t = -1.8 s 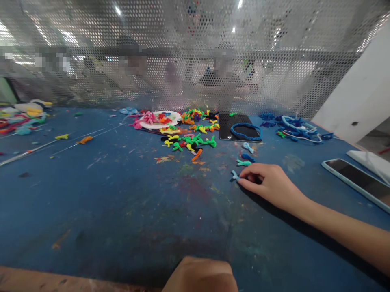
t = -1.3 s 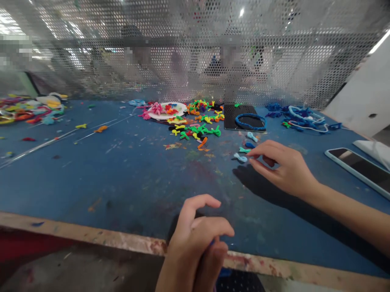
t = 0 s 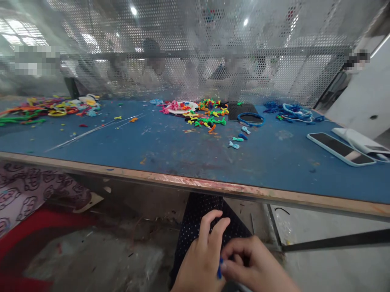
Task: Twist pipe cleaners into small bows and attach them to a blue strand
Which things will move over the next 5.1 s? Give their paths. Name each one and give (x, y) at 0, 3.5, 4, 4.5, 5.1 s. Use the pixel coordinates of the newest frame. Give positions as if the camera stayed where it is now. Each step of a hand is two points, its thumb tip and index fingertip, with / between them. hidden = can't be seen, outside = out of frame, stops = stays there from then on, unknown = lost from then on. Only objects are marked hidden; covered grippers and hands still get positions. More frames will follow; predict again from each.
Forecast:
dark blue pipe cleaner bow: (220, 268) (246, 135) stops
right hand: (222, 271)/(219, 274) (256, 211)/(252, 217) (225, 213)/(221, 205) (228, 216)/(222, 213) (220, 264)/(216, 278)

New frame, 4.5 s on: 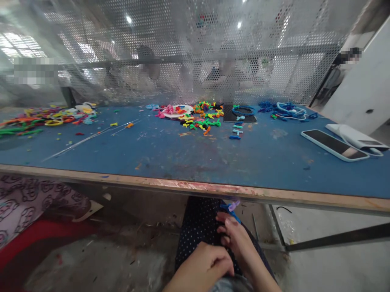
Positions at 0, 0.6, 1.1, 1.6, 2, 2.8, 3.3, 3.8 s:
purple pipe cleaner bow: (233, 206) (234, 208) (233, 205) (224, 211) (225, 212) (226, 218) (237, 195) (238, 196)
blue pipe cleaner bow: (236, 217) (236, 223) (229, 210) (219, 220) (222, 217) (222, 222) (215, 222) (218, 215)
left hand: (227, 263)/(234, 278) (227, 237)/(235, 239) (232, 276)/outside (207, 253)/(197, 268) (228, 218)/(229, 217) (226, 223)/(228, 237) (218, 221)/(223, 235) (215, 202)/(221, 204)
right hand: (224, 219)/(219, 216) (215, 269)/(213, 283) (239, 214)/(236, 210) (222, 212)/(224, 229) (226, 226)/(223, 222) (229, 220)/(229, 230) (241, 196)/(248, 210) (242, 195)/(247, 203)

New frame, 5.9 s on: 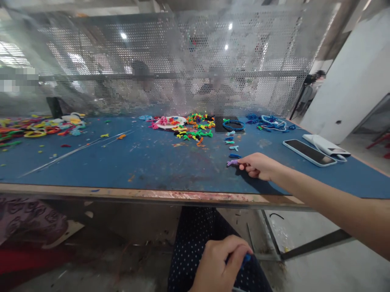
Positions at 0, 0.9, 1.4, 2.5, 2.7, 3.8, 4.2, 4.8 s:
light blue pipe cleaner bow: (234, 148) (234, 148) (234, 148) (234, 148) (247, 168) hidden hidden hidden
dark blue pipe cleaner bow: (235, 156) (235, 156) (235, 156) (235, 156) (241, 175) hidden hidden hidden
purple pipe cleaner bow: (233, 162) (237, 188) (237, 188) (237, 188) (245, 177) hidden hidden hidden
blue pipe cleaner bow: (247, 258) (253, 213) (247, 212) hidden hidden (222, 171) (219, 172) (221, 176)
left hand: (243, 242)/(254, 258) (226, 241)/(218, 240) (201, 217)/(205, 211) (216, 226)/(224, 215) (247, 185)/(253, 196) (224, 153)/(235, 155) (219, 148)/(227, 145) (214, 144)/(218, 141)
right hand: (233, 159)/(240, 164) (255, 217)/(260, 231) (249, 214)/(251, 226) (233, 237)/(228, 244) (236, 239)/(233, 230) (237, 189)/(235, 180) (247, 216)/(247, 200) (229, 233)/(223, 238)

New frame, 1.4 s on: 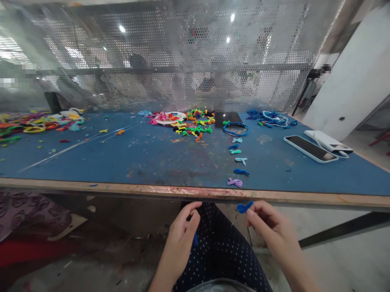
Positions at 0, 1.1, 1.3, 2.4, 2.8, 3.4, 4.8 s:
purple pipe cleaner bow: (235, 182) (235, 182) (243, 173) hidden hidden hidden (227, 153)
blue pipe cleaner bow: (244, 208) hidden hidden (220, 166) (217, 168) (219, 171) (219, 193)
left hand: (198, 212)/(203, 206) (213, 221)/(222, 211) (244, 181)/(251, 192) (223, 148)/(233, 151) (217, 143)/(225, 140) (212, 139)/(217, 136) (230, 156)/(230, 165)
right hand: (246, 210)/(248, 222) (229, 232)/(225, 239) (232, 234)/(230, 225) (234, 185)/(233, 176) (244, 211)/(245, 196) (226, 228)/(220, 233) (228, 193)/(224, 194)

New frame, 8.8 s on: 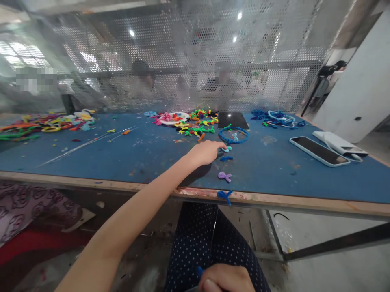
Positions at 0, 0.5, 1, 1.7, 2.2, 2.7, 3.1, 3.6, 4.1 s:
blue pipe cleaner bow: hidden hidden (208, 263) (221, 237) (216, 245) (215, 237) (219, 245) (229, 229) (225, 232)
left hand: (215, 150)/(226, 149) (211, 165)/(225, 160) (204, 210)/(214, 216) (223, 245)/(233, 241) (226, 248)/(225, 246) (220, 241)/(213, 229) (224, 250)/(215, 235) (216, 263)/(221, 256) (234, 261)/(238, 274)

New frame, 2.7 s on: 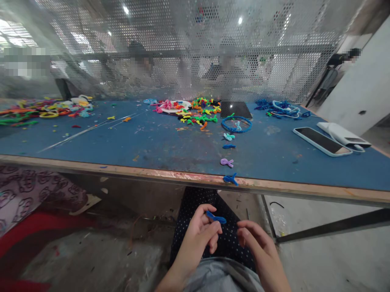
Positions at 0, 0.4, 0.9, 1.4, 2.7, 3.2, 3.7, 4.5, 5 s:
blue pipe cleaner bow: (216, 218) (220, 225) (230, 211) (226, 214) (235, 201) (234, 203) (231, 202) (231, 202) hidden
blue looped pipe cleaner bows: (220, 254) (220, 254) (220, 254) (220, 254) (220, 254) (215, 244) (211, 234) (220, 228) (227, 224)
left hand: (221, 221)/(215, 212) (225, 229)/(216, 217) (217, 239)/(222, 234) (234, 238)/(237, 249) (218, 189)/(231, 200) (238, 264)/(249, 254) (216, 212)/(225, 217) (220, 205)/(232, 210) (217, 206)/(229, 200)
right hand: (241, 229)/(236, 225) (228, 223)/(224, 223) (239, 207)/(235, 207) (234, 207)/(230, 209) (241, 213)/(240, 233) (262, 183)/(260, 201) (250, 211)/(246, 204) (224, 235)/(221, 240) (231, 229)/(227, 229)

